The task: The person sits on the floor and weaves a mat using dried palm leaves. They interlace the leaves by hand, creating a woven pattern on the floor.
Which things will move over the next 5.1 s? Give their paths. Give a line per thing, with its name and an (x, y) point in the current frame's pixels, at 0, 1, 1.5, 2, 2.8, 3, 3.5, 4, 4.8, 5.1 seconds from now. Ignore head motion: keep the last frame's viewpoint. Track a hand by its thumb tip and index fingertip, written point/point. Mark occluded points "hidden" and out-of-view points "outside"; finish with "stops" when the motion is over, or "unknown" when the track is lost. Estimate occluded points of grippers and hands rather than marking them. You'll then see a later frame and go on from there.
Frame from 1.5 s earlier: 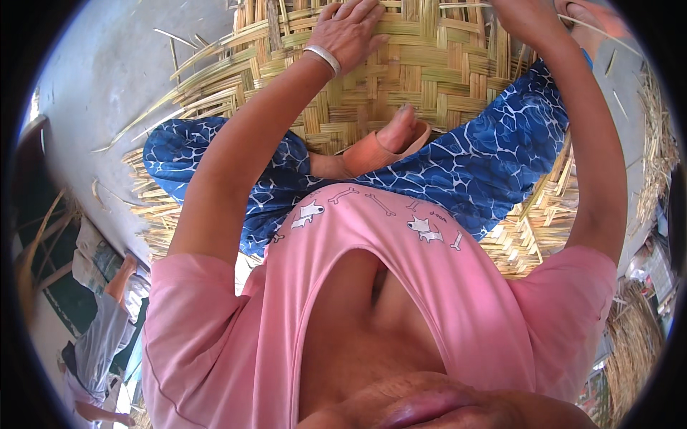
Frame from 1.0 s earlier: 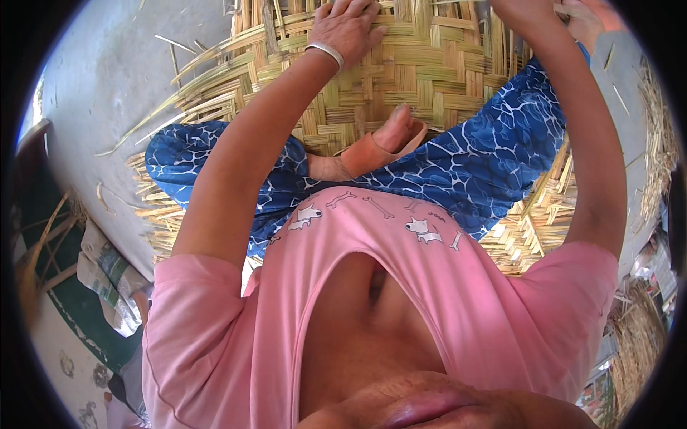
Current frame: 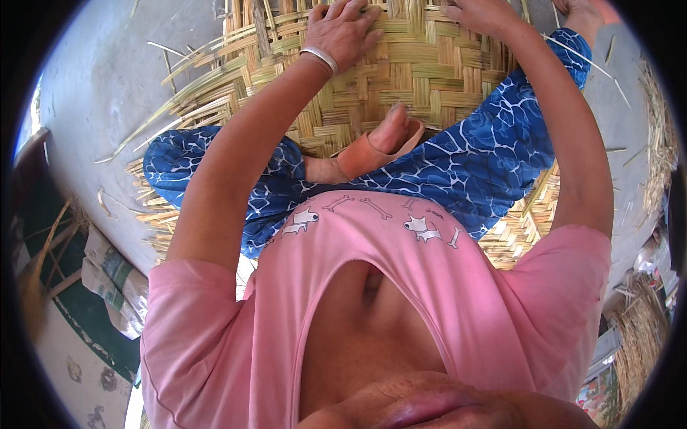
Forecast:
woven-in yellow palm leaf strip: (397, 15) (421, 13) (457, 14) (466, 15) (482, 18) (481, 19) (459, 18) (438, 9) stops
left hand: (380, 35)/(375, 9) (403, 10)/(399, 5) (429, 7)/(427, 2) (444, 12)/(429, 5) (440, 14)/(433, 6) (439, 15)/(430, 5) outside (406, 2)/outside outside outside
right hand: (451, 13)/(461, 12) (483, 30)/(476, 28) (482, 17)/(478, 15) outside outside outside outside outside outside outside

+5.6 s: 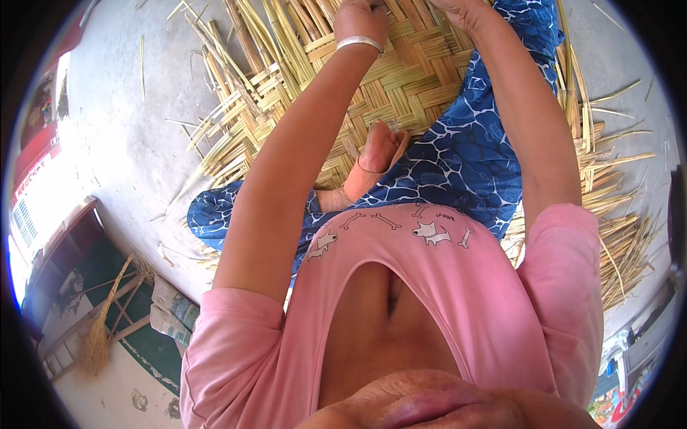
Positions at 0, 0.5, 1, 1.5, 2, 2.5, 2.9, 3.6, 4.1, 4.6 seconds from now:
long yellow-green palm leaf strip: hidden hidden hidden (551, 89) (551, 89) (551, 89) (551, 89) (551, 89) (561, 62) (601, 101)
woven-in yellow palm leaf strip: (395, 24) (324, 46) stops
left hand: (382, 6)/(377, 3) (397, 42)/(380, 14) (405, 49)/(387, 22) (353, 63)/(320, 37) (342, 62)/(317, 38) (333, 63)/(290, 50) (334, 62)/(293, 47) (322, 59)/(286, 48) (321, 62)/(283, 44) (300, 81)/(272, 66)
right hand: outside outside (407, 4)/outside (399, 5)/outside (366, 47)/(370, 15) (366, 49)/(367, 18) (364, 47)/(362, 18) (458, 84)/(462, 57) (553, 117)/(561, 111) (585, 108)/(579, 106)

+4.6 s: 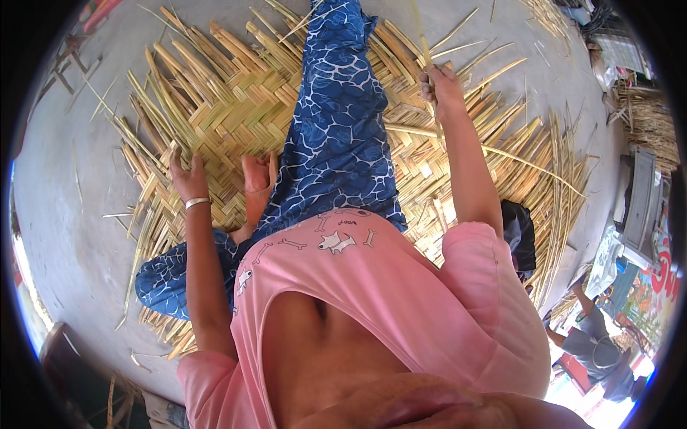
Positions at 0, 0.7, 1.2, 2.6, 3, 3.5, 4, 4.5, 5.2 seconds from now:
long yellow-green palm leaf strip: (424, 48) (217, 143) (218, 167) hidden hidden (180, 158) (172, 155) stops
left hand: (196, 153)/(173, 147) (227, 107)/(233, 106) (210, 128)/(216, 126) (61, 104)/(63, 96) (171, 110)/(172, 110) (176, 129)/(172, 130) (181, 125)/(173, 122) (178, 118)/(176, 120) (177, 118)/(177, 120)
right hand: (427, 66)/(423, 68) (285, 140)/(286, 144) (277, 149)/(274, 155) (265, 129)/(265, 135) (257, 116)/(257, 121) (207, 77)/(211, 74) (205, 65)/(206, 62) (191, 79)/(194, 73) (199, 69)/(200, 65)

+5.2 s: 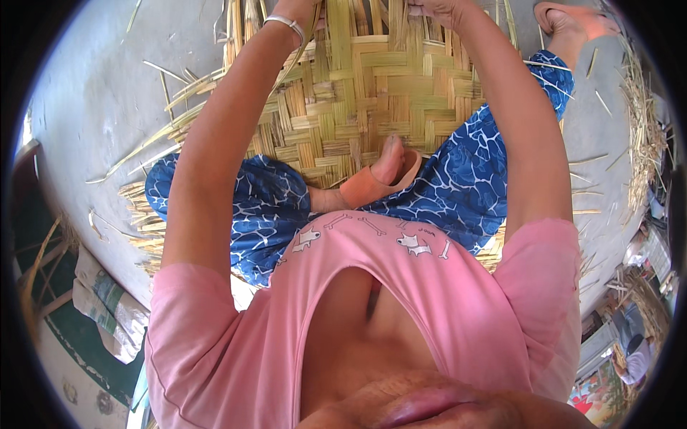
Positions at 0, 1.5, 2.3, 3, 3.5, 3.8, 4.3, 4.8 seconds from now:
long yellow-green palm leaf strip: (298, 47) outside (333, 35) (296, 41) (293, 35) (403, 23) (417, 27) (419, 29)
left hand: (318, 12)/(316, 13) (311, 9)/(309, 11) (281, 33)/(267, 31) (422, 34)/(414, 24) (420, 17)/(407, 12) (428, 35)/(413, 24) (431, 40)/(414, 26) (441, 39)/(420, 25)
right hand: outside outside (423, 29)/(419, 22) (492, 30)/(480, 32) outside/(471, 4) outside/(480, 4) outside outside

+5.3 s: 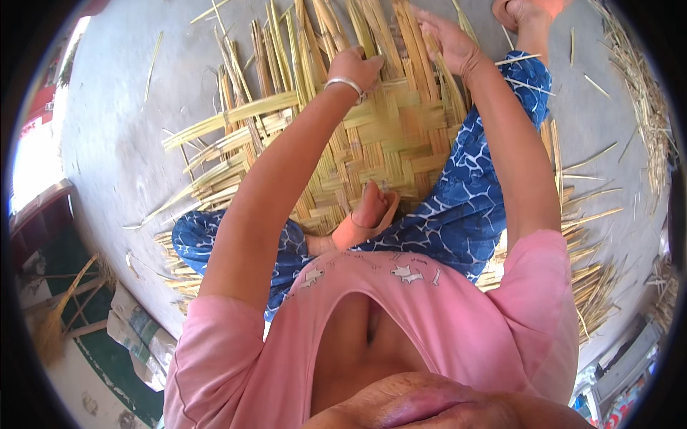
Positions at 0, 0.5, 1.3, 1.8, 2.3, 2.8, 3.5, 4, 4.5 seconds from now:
long yellow-green palm leaf strip: (290, 100) (292, 99) (279, 104) (253, 99) (267, 90) (269, 88) (251, 114) (271, 108) (274, 119)
left hand: (378, 58)/(367, 58) (378, 67)/(377, 57) (342, 113)/(333, 95) (228, 105)/(243, 102) (233, 74)/(255, 72) (257, 57)/(279, 68) (243, 119)/(241, 108) (258, 117)/(247, 103) (257, 124)/(252, 114)
right hand: (418, 15)/(396, 25) (400, 20)/(389, 25) (399, 51)/(408, 20) (298, 96)/(297, 73) (288, 97)/(300, 83) (302, 77)/(310, 57) (301, 91)/(301, 78) (329, 108)/(325, 88) (307, 114)/(309, 83)

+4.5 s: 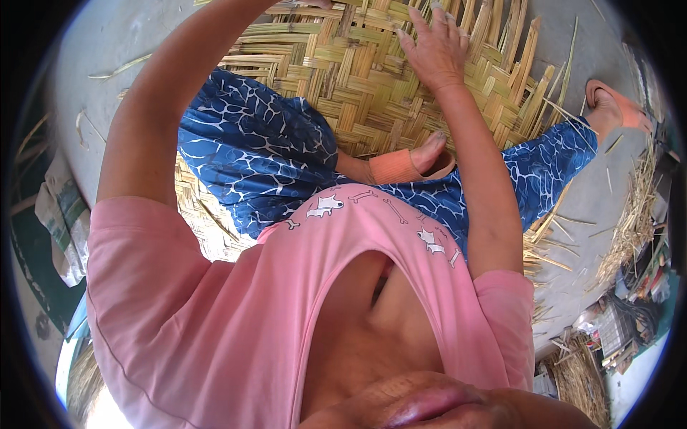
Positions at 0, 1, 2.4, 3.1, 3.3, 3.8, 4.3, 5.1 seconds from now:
long yellow-green palm leaf strip: (354, 11) (354, 11) (354, 11) (354, 11) (354, 11) (401, 17) (402, 23) (405, 23)
left hand: (323, 8)/outside (324, 13)/(322, 2) (390, 34)/outside (387, 10)/outside (388, 24)/outside (399, 18)/outside (400, 39)/(391, 4) outside
right hand: (401, 33)/(420, 9) (394, 36)/(411, 14) (457, 79)/(471, 61) (457, 82)/(470, 65) (457, 83)/(470, 65) (458, 80)/(470, 62) stops

